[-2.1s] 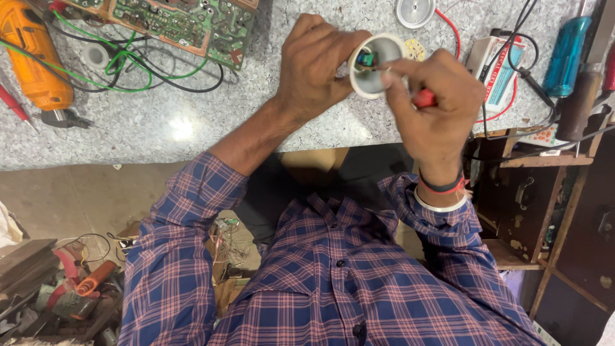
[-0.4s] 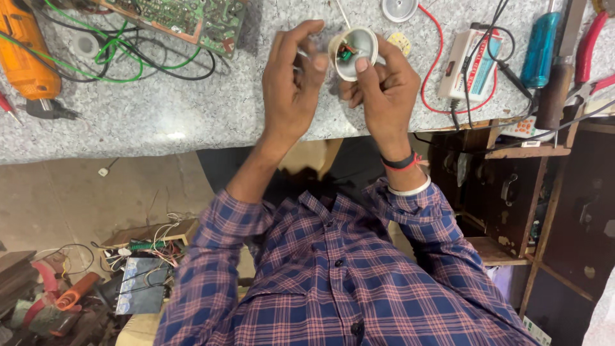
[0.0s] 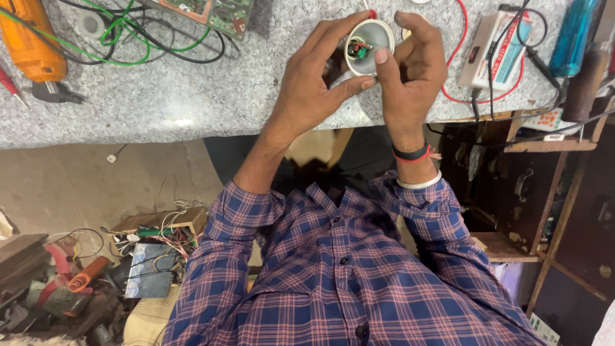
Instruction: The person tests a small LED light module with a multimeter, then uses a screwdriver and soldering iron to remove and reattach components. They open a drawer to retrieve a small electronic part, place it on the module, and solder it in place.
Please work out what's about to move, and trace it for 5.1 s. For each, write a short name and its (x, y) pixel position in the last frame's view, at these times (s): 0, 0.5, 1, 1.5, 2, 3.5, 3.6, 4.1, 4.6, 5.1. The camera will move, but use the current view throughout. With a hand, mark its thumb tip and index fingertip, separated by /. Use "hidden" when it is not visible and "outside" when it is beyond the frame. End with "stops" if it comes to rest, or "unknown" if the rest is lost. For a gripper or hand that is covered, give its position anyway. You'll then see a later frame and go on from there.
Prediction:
cream LED bulb housing: (367, 47) (367, 60) (366, 57) (370, 61) (366, 63) (357, 67) (357, 68) (355, 68) (344, 66) (331, 59)
left hand: (377, 88)/(362, 21) (377, 101)/(365, 38) (377, 98)/(362, 42) (378, 98)/(362, 42) (370, 92)/(361, 40) (349, 67)/(358, 40) (356, 71)/(358, 40) (357, 74)/(356, 43) (337, 65)/(349, 34) (318, 65)/(344, 35)
right hand: (379, 52)/(395, 24) (366, 65)/(376, 56) (375, 59)/(378, 50) (376, 82)/(376, 53) (361, 94)/(367, 54) (360, 73)/(369, 63) (357, 73)/(368, 63) (358, 78)/(368, 71) (350, 79)/(361, 77) (339, 86)/(360, 83)

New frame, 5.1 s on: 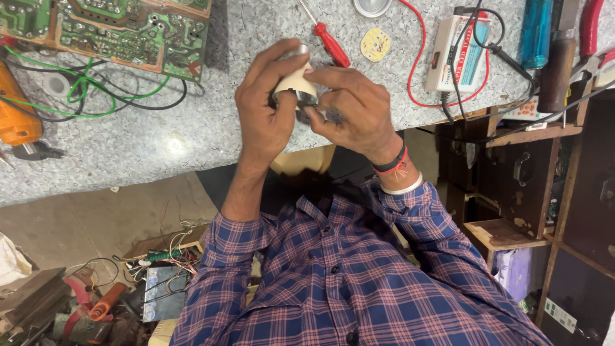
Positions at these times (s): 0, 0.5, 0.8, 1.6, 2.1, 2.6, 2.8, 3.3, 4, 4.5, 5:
cream LED bulb housing: (296, 82) (299, 84) (299, 84) (300, 87) (298, 89) (297, 89) (298, 89) (297, 90) (299, 88) (307, 82) (312, 73)
round yellow LED board: (375, 44) (375, 44) (374, 44) (374, 91) (382, 112) (381, 112) (381, 116) (391, 132) (379, 83) (358, 47) (358, 47)
left hand: (285, 87)/(305, 57) (285, 91)/(304, 55) (286, 90)/(305, 55) (287, 92)/(307, 60) (285, 93)/(306, 61) (284, 93)/(307, 62) (283, 93)/(306, 61) (282, 93)/(305, 62) (285, 90)/(306, 61) (293, 82)/(304, 47) (311, 74)/(306, 47)
right hand: (308, 106)/(327, 102) (373, 68)/(396, 30) (375, 66)/(390, 36) (384, 90)/(390, 71) (395, 112)/(401, 86) (391, 119)/(401, 86) (380, 136)/(408, 89) (384, 162)/(422, 109) (377, 109)/(400, 69) (369, 63)/(380, 28) (331, 83)/(340, 48)

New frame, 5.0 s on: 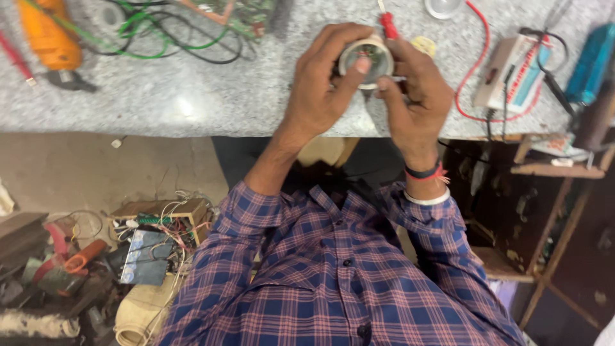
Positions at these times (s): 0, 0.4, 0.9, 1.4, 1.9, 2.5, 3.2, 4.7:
cream LED bulb housing: (366, 62) (378, 64) (391, 60) (389, 61) (388, 71) (391, 71) (387, 75) (387, 66)
left hand: (366, 63)/(369, 34) (372, 65)/(372, 37) (390, 101)/(380, 38) (391, 100)/(378, 43) (382, 101)/(386, 44) (380, 99)/(389, 42) (378, 82)/(358, 13) (366, 72)/(365, 33)
right hand: (379, 77)/(399, 43) (404, 71)/(434, 38) (417, 66)/(439, 36) (415, 66)/(421, 49) (389, 71)/(407, 66) (396, 65)/(420, 69) (392, 73)/(409, 59) (401, 81)/(390, 46)

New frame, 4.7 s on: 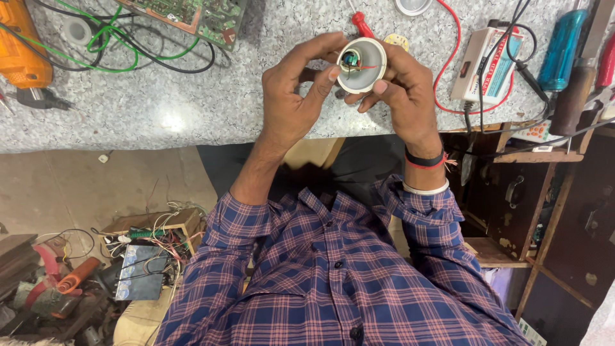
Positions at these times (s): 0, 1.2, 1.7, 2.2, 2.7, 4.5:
cream LED bulb housing: (361, 65) (363, 60) (330, 48) stops
wooden drawer: (540, 142) (540, 142) (540, 142) (526, 131) (500, 173) (491, 187)
white remote control: (529, 132) (529, 132) (529, 132) (529, 132) (529, 132) (576, 204)
left hand: (342, 72)/(337, 34) (346, 79)/(342, 40) (306, 61)/(299, 33) (468, 169)/(501, 157) (480, 155)/(513, 120) (509, 132)/(500, 131)
right hand: (377, 79)/(364, 45) (381, 75)/(366, 47) (408, 131)/(420, 110) (546, 147)/(533, 126) (505, 201)/(502, 184) (530, 194)/(532, 197)

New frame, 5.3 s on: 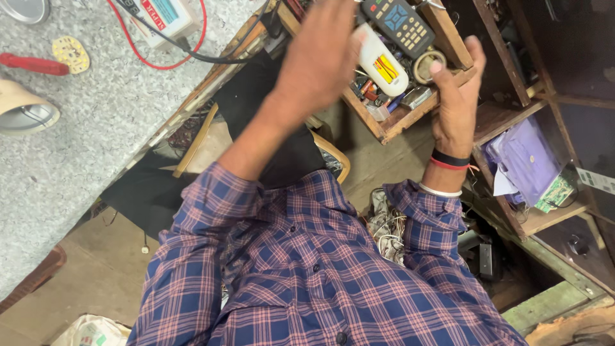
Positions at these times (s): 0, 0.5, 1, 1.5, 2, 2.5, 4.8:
wooden drawer: (384, 58) (395, 65) (400, 69) (394, 71) (390, 67) (391, 72) (395, 83)
left hand: (366, 37)/outside (411, 117)/(415, 54) (375, 17)/outside (392, 72)/outside (403, 79)/(394, 21) (404, 90)/(397, 32) (375, 28)/(392, 14)
right hand: (439, 65)/(469, 34) (464, 103)/(476, 74) (456, 105)/(466, 76) (453, 99)/(465, 72) (458, 109)/(467, 83) (460, 116)/(469, 95) (458, 124)/(466, 107)

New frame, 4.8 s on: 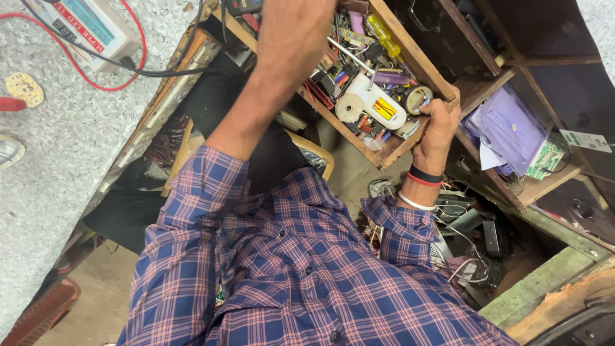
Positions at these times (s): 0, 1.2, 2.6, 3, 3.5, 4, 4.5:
wooden drawer: (360, 72) (357, 67) (199, 67) stops
small driver circuit with wires: hidden (356, 30) (64, 171) (99, 167) (109, 172) (103, 171) (109, 165)
left hand: (325, 21)/(339, 4) (309, 7)/(330, 2) (73, 186)/(57, 182) (100, 180)/(76, 148) (87, 187)/(67, 149) (91, 185)/(68, 149) (121, 167)/(67, 148)
right hand: (430, 103)/(435, 85) (416, 73)/(425, 53) (89, 171)/(65, 160) (101, 158)/(78, 112) (105, 147)/(101, 128) (117, 170)/(86, 149) (109, 173)/(103, 161)

